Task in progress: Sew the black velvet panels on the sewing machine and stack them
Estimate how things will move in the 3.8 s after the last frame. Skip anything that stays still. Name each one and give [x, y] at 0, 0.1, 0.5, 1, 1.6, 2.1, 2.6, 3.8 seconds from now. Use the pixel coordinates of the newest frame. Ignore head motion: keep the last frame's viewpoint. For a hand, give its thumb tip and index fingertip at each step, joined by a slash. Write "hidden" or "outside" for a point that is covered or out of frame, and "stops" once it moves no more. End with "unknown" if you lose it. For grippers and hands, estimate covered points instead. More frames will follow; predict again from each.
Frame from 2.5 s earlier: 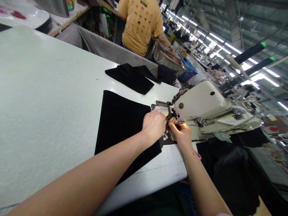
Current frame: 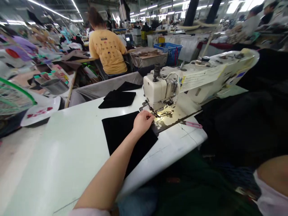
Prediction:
pink thread snips: [191, 124] [191, 124] [191, 124] [191, 124] [195, 127] [198, 139] [196, 136] [187, 145]
left hand: [152, 117]/[153, 120] [152, 117]/[153, 120] [152, 117]/[152, 120] [158, 119]/[156, 122] [190, 194]/[181, 194] [185, 139]/[181, 147] [183, 142]/[179, 148] [179, 140]/[177, 150]

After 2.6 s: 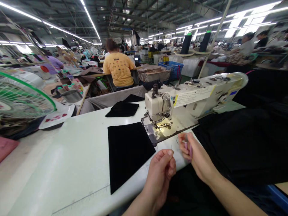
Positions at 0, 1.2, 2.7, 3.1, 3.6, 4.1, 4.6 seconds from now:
pink thread snips: [189, 147] [181, 156] [180, 148] [184, 144] [184, 132] [187, 138] [187, 138]
black sewing thread: [178, 143] [178, 140] [168, 148] [170, 146] [156, 152] [158, 154] [158, 154]
left hand: [175, 150]/[173, 158] [173, 149]/[171, 159] [170, 148]/[167, 157] [169, 148]/[167, 155] [150, 134]/[153, 137] [150, 126]/[152, 130] [150, 126]/[153, 130]
right hand: [185, 135]/[179, 143] [174, 143]/[169, 147] [167, 144]/[169, 151] [171, 136]/[176, 145] [176, 130]/[177, 128] [159, 123]/[160, 127] [158, 124]/[160, 127]

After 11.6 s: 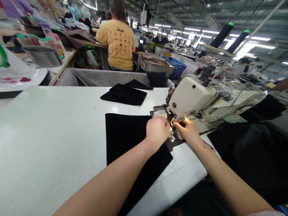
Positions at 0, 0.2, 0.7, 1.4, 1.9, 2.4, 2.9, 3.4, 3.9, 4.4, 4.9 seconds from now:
black velvet panel: [133, 149] [133, 149] [133, 149] [133, 149] [133, 149] [134, 150] [151, 171] [160, 167] [160, 166] [159, 161] [161, 161]
black sewing thread: [174, 160] [174, 160] [174, 159] [200, 147] [207, 150] stops
left hand: [164, 123]/[166, 128] [165, 123]/[167, 127] [165, 123]/[167, 128] [165, 123]/[167, 127] [166, 128]/[168, 128] [168, 152]/[163, 133] [177, 150]/[175, 132] [182, 146]/[178, 130] [181, 145]/[178, 129] [181, 143]/[177, 131] [200, 190]/[202, 175]
right hand: [174, 123]/[175, 125] [174, 123]/[175, 125] [173, 123]/[172, 124] [206, 122]/[205, 127] [241, 144]/[235, 141] unknown

